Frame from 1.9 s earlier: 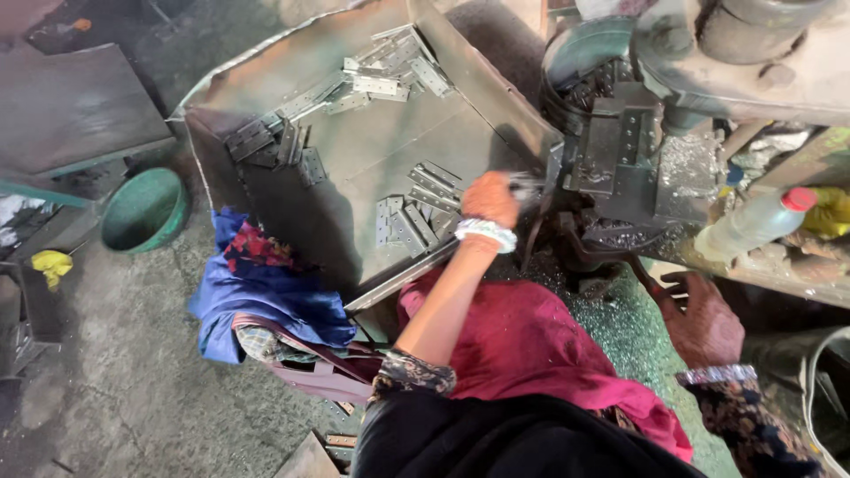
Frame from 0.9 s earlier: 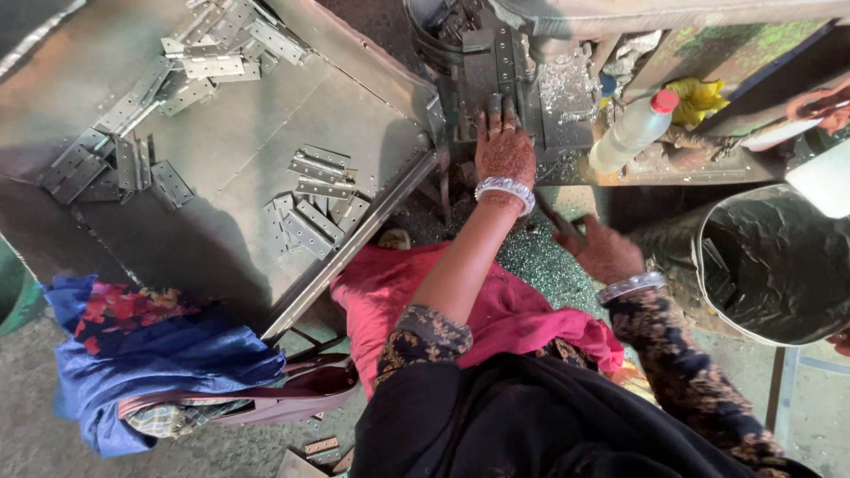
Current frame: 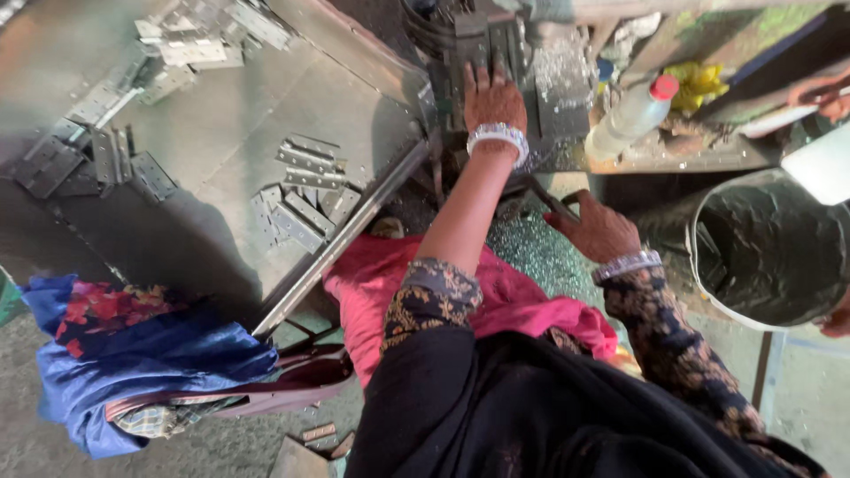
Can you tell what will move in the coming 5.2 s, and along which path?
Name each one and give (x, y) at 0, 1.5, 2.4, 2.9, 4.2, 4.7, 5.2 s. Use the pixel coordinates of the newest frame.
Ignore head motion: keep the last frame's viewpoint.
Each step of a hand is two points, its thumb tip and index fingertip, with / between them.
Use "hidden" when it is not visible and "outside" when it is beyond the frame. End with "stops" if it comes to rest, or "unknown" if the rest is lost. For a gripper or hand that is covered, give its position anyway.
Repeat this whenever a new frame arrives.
bent metal lever handle: (547, 199) (546, 187) (549, 196) (547, 217) (543, 175) (540, 184) (547, 220)
steel hinge: (309, 151) (309, 151) (309, 151) (309, 151) (330, 140) (511, 118) (503, 92)
left hand: (512, 99)/(507, 91) (523, 121)/(509, 104) (515, 105)/(507, 101) (514, 94)/(510, 79) (345, 143)/(341, 119) (524, 151)/(513, 122) (527, 129)/(508, 113)
right hand: (551, 230)/(577, 222) (553, 207)/(577, 188) (555, 226)/(581, 220) (553, 235)/(578, 226) (567, 166)/(591, 153) (549, 192)/(583, 176) (545, 237)/(568, 237)

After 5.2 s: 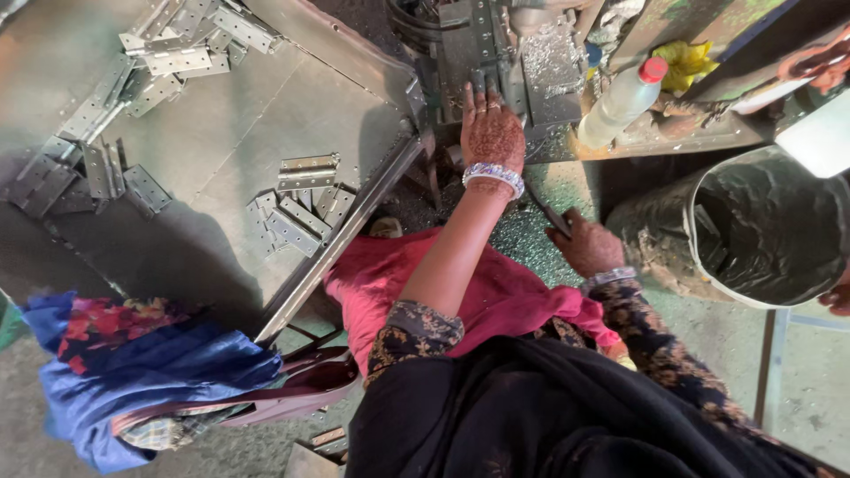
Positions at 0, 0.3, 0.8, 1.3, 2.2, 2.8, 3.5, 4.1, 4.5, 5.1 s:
bent metal lever handle: (545, 208) (545, 184) (545, 204) (543, 203) (544, 190) (540, 180) (536, 179) (547, 212) (546, 209) (551, 192)
steel hinge: (491, 82) (493, 73) (489, 66) (488, 63) (491, 47) hidden hidden hidden hidden hidden
left hand: (518, 118)/(499, 104) (513, 111)/(503, 101) (506, 106)/(498, 91) (501, 108)/(496, 102) (500, 96)/(498, 86) (499, 147)/(505, 135) (515, 116)/(502, 109) (511, 101)/(501, 80) (504, 99)/(498, 85) (475, 108)/(472, 85)
right hand: (544, 226)/(566, 225) (548, 211)/(575, 202) (545, 220)/(572, 213) (541, 223)/(570, 214) (547, 219)/(573, 211) (550, 167)/(573, 146) (547, 205)/(573, 191) (543, 230)/(570, 223) (544, 229)/(570, 220) (564, 213)/(591, 191)

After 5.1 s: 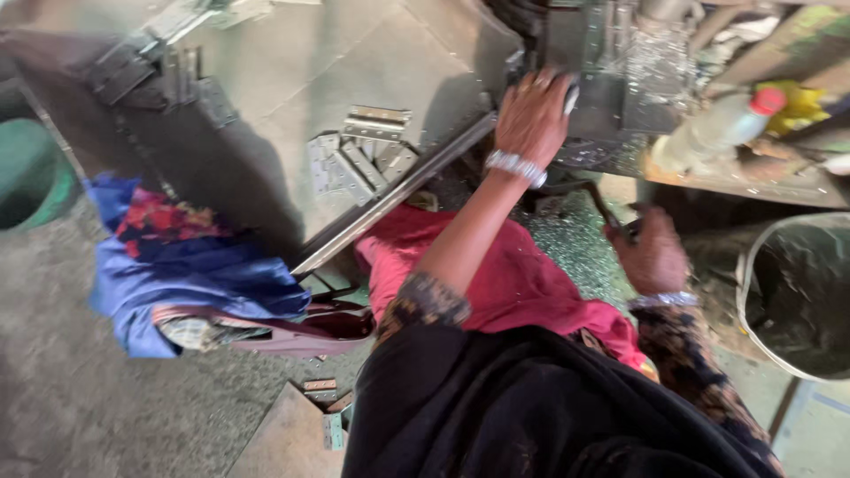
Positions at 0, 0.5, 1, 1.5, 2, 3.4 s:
bent metal lever handle: (600, 206) (616, 178) (610, 176) (599, 179) (597, 180) (589, 221)
steel hinge: (376, 123) (385, 119) (381, 95) (542, 29) (519, 38) (584, 65)
left hand: (551, 101)/(554, 78) (396, 123)/(381, 91) (381, 118)/(375, 108) (524, 58)/(517, 29) (499, 99)/(529, 68) (584, 111)/(577, 92)
right hand: (608, 230)/(641, 215) (659, 171)/(682, 159) (641, 165)/(670, 160) (625, 175)/(650, 160) (623, 176)/(650, 164) (583, 238)/(610, 239)

